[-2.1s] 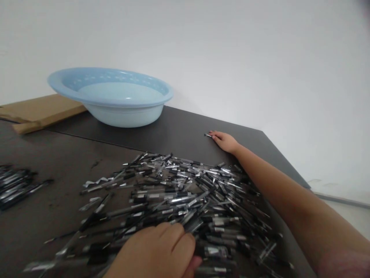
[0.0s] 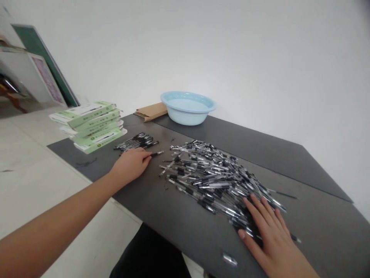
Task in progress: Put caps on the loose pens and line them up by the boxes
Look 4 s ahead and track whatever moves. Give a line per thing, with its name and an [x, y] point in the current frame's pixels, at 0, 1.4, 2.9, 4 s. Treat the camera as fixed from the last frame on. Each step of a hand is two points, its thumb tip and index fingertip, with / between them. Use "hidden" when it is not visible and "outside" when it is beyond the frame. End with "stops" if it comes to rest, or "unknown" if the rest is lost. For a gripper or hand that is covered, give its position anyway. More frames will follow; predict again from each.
black gel pen: [155, 154] [148, 150] stops
black gel pen: hidden hidden [194, 181] [169, 145]
left hand: [152, 157]/[152, 157] [202, 199]/[199, 196] [199, 184]/[196, 183] [168, 147]/[164, 149]
right hand: [243, 230]/[245, 200] [235, 217]/[230, 214] [243, 213]/[236, 206] [243, 213]/[237, 207]

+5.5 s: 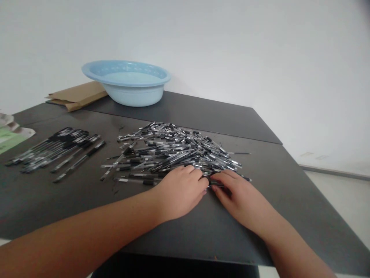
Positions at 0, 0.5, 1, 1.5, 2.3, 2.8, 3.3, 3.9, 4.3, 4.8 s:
black gel pen: hidden hidden hidden hidden hidden hidden [224, 183] [212, 182] [200, 188] [190, 170]
thin ink refill: hidden hidden hidden hidden [209, 190] [200, 196] [200, 175] [197, 166] [204, 177] [243, 161]
left hand: [206, 192]/[201, 190] [186, 177]/[184, 177] [196, 182]/[203, 179] [187, 172]/[188, 173] [201, 192]/[199, 195] [209, 203]/[191, 203] [196, 177]/[195, 182] [195, 169]/[199, 172] [198, 184]/[201, 184] [188, 160]/[187, 173]
right hand: [217, 187]/[209, 183] [219, 185]/[211, 178] [234, 186]/[228, 181] [240, 187]/[231, 185] [233, 197]/[234, 181] [238, 172]/[233, 171] [232, 168]/[233, 170] [208, 182]/[204, 167] [201, 182]/[197, 174] [249, 159]/[245, 160]

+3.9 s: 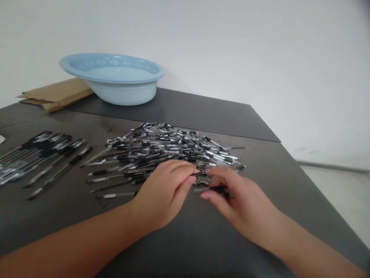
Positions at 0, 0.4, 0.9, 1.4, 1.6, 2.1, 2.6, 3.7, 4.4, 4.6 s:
black gel pen: [213, 190] [200, 197] [188, 177] [190, 181] [190, 180] [187, 175] [191, 178] [199, 190] [201, 193] [202, 196]
thin ink refill: [195, 174] [204, 185] [248, 168] [254, 168] [251, 169] hidden hidden hidden hidden hidden
silver cone pen tip: [227, 202] [227, 202] [227, 202] [227, 202] [227, 202] [227, 202] hidden [224, 183] [213, 191] [212, 194]
left hand: [194, 178]/[199, 180] [197, 193]/[201, 192] [185, 167]/[185, 181] [186, 172]/[184, 186] [186, 173]/[186, 185] [186, 168]/[189, 180] [189, 172]/[189, 183] [196, 186]/[194, 196] [198, 192]/[193, 201] [199, 194]/[194, 203]
right hand: [208, 191]/[204, 174] [202, 192]/[196, 185] [255, 165]/[249, 166] [261, 165]/[257, 165] [257, 167]/[254, 168] [228, 203]/[227, 204] [247, 218]/[223, 212] [229, 189]/[230, 180] [218, 197]/[212, 194] [217, 208]/[212, 198]

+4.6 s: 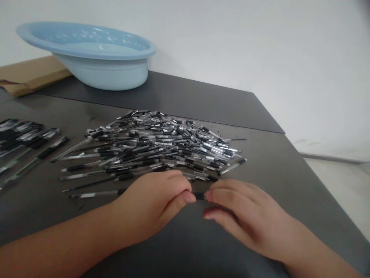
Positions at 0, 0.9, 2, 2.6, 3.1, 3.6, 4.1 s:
black gel pen: [195, 196] [193, 219] [190, 195] [192, 192] [193, 191] [191, 186] [191, 185]
silver cone pen tip: [206, 196] hidden [208, 195] [207, 191] [207, 190] [205, 185] [204, 183]
clear pen cap: hidden hidden hidden hidden hidden [221, 165] [219, 177]
left hand: [191, 195]/[186, 204] [194, 225]/[190, 225] [189, 197]/[185, 205] [187, 191]/[181, 203] [189, 191]/[183, 201] [188, 186]/[183, 197] [186, 186]/[182, 197]

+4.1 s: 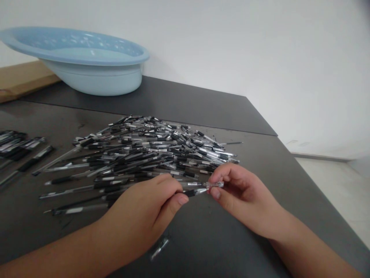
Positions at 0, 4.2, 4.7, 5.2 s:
black gel pen: hidden [193, 198] [220, 192] [211, 186]
right hand: [211, 191]/[212, 185] [196, 225]/[184, 207] [220, 202]/[220, 191] [219, 192]/[217, 195]

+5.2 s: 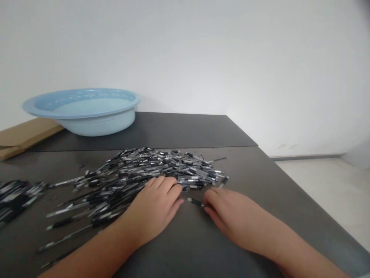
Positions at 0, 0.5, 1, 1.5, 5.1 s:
black gel pen: [201, 204] [207, 197] [210, 189] hidden hidden
left hand: [179, 200]/[181, 195] [175, 205]/[183, 208] [216, 274]/outside unknown
right hand: [208, 209]/[208, 212] [188, 218]/[186, 221] [209, 190]/[205, 170] [123, 165]/[123, 166] [147, 162]/[151, 163]

